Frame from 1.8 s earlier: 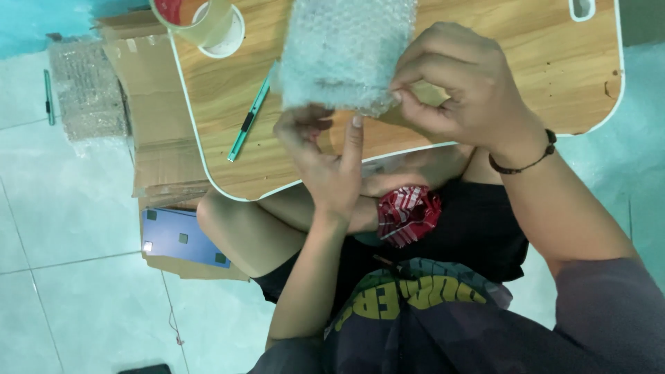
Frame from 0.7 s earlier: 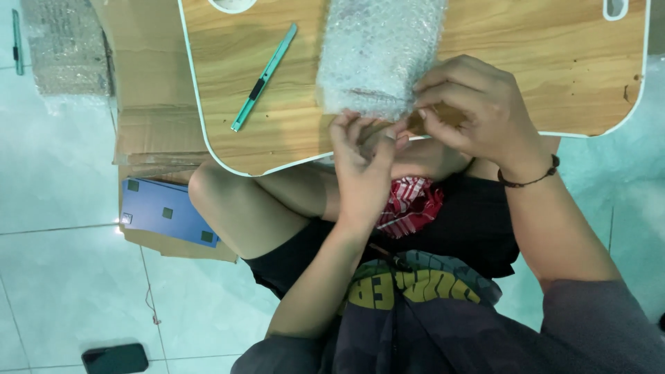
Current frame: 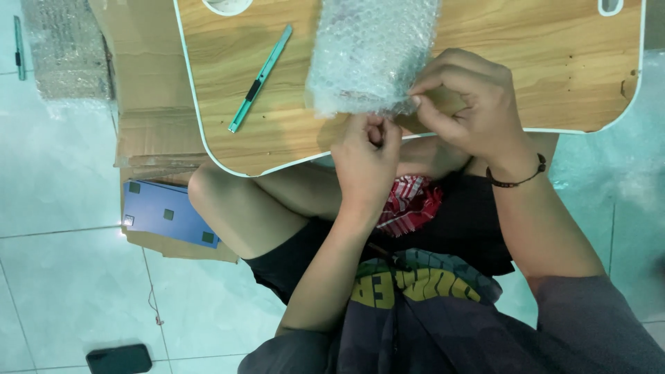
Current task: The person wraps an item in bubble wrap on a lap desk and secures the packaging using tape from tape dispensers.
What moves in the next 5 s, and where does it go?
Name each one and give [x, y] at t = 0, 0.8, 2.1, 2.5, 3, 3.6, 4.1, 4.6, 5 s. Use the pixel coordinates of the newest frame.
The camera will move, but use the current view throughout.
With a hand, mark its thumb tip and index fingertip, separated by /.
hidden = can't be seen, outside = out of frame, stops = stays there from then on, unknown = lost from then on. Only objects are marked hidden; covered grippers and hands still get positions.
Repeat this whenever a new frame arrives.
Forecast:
bubble-wrapped package: [374, 54] [376, 57] [390, 61] [394, 63] [392, 64] [395, 65] [393, 67] [398, 60] [406, 55]
left hand: [391, 124]/[385, 129] [393, 127]/[388, 125] [381, 127]/[373, 127] [390, 141]/[376, 141] [369, 127]/[365, 138] [358, 139]/[331, 144] [362, 129]/[327, 81] [349, 122]/[358, 67] [368, 113]/[371, 70]
right hand: [417, 101]/[414, 95] [417, 104]/[418, 101] [408, 103]/[410, 100] [415, 97]/[417, 90] [411, 102]/[413, 97] [417, 118]/[417, 108] [415, 145]/[440, 104] [418, 114]/[437, 69] [430, 106]/[450, 76]

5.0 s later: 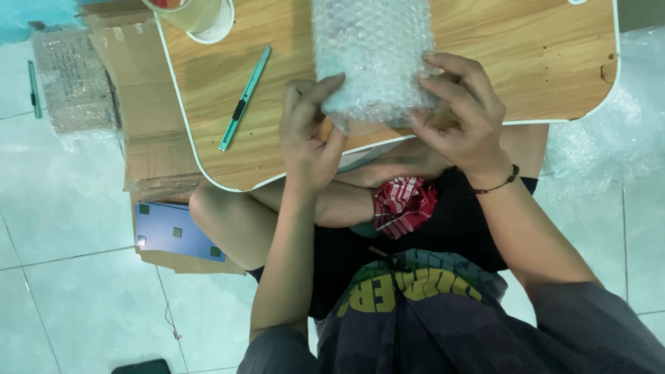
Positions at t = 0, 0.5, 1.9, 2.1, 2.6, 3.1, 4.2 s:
bubble-wrapped package: [374, 60] outside [380, 41] [378, 52] [382, 60] stops
left hand: [344, 120]/[340, 79] outside [412, 116]/[413, 109] [384, 136]/[397, 112] [375, 137]/[384, 119] [368, 135]/[371, 131] [371, 138]/[366, 132]
right hand: [406, 106]/[418, 76] [451, 93]/[461, 74] [440, 101]/[444, 95] [431, 98]/[429, 98] [427, 138]/[428, 102] [425, 130]/[426, 106] [430, 119]/[420, 115]

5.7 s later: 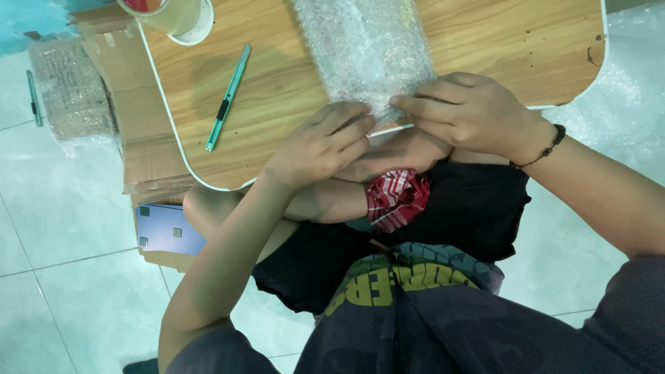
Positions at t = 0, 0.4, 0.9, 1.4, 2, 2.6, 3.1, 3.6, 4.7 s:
right hand: [422, 111]/[406, 109] [416, 112]/[411, 114] [413, 107]/[416, 108] [419, 115]/[411, 115] [416, 118]/[405, 113] [421, 117]/[405, 115] [424, 120]/[396, 112] [419, 117]/[417, 117] [422, 112]/[421, 115]

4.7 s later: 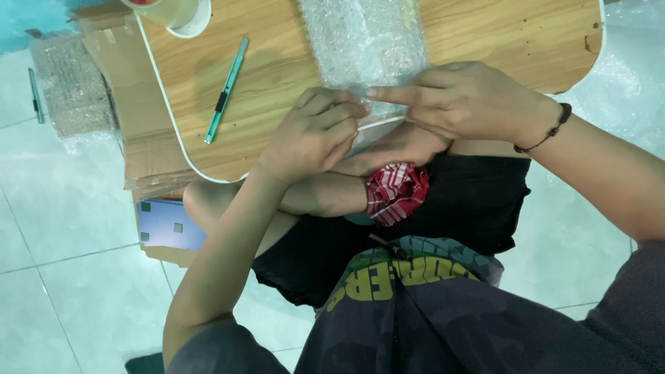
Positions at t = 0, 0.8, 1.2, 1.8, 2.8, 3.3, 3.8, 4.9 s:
left hand: [355, 130]/[356, 125] [355, 135]/[366, 121] [349, 127]/[364, 125] [349, 128]/[364, 122] [347, 129]/[358, 126] [342, 129]/[340, 136] [342, 121]/[333, 126] [340, 121]/[333, 126]
right hand: [419, 107]/[418, 110] [416, 114]/[422, 111] [428, 114]/[411, 108] [425, 115]/[419, 107] [425, 120]/[406, 112] [419, 120]/[412, 119] [413, 109]/[405, 108] [416, 106]/[413, 105]

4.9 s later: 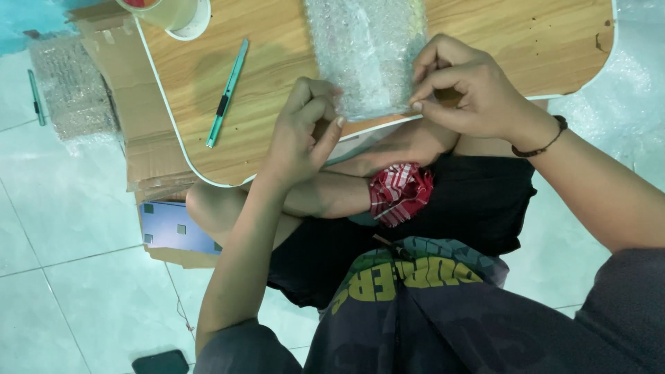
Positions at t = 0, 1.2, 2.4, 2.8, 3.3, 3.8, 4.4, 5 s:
bubble-wrapped package: [368, 56] [373, 54] [369, 61] [367, 62] [372, 57] [371, 53] [361, 36] [380, 45]
left hand: [341, 122]/[333, 127] [344, 104]/[332, 116] [340, 116]/[307, 64] [371, 112]/[314, 75] [389, 120]/[393, 94] [393, 132]/[389, 105] [397, 122]/[403, 84] [396, 131]/[372, 97]
right hand: [418, 107]/[414, 106] [421, 94]/[424, 90] [443, 77]/[428, 35] [403, 101]/[427, 41] [417, 100]/[431, 31] [412, 101]/[433, 37] [484, 64]/[424, 80] [478, 50]/[444, 72]

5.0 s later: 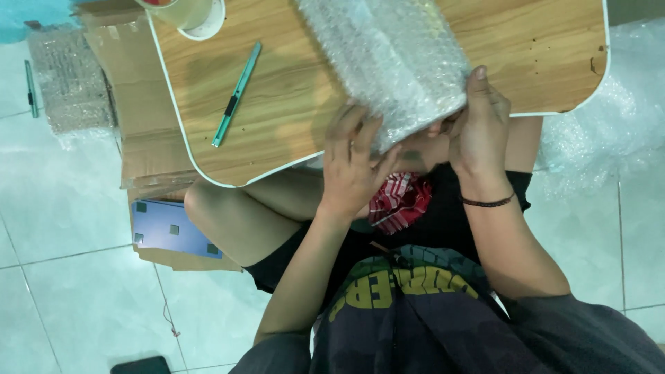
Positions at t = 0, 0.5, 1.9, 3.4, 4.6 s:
bubble-wrapped package: [389, 60] [405, 52] [403, 53] [396, 53] [393, 60]
left hand: [400, 142]/[380, 109] [385, 124]/[383, 78] [414, 122]/[425, 126] [372, 153]/[340, 136] [366, 126]/[353, 99]
right hand: [481, 70]/[448, 89] [451, 84]/[481, 42] [446, 104]/[489, 38] [436, 109]/[454, 75] [398, 124]/[423, 92]

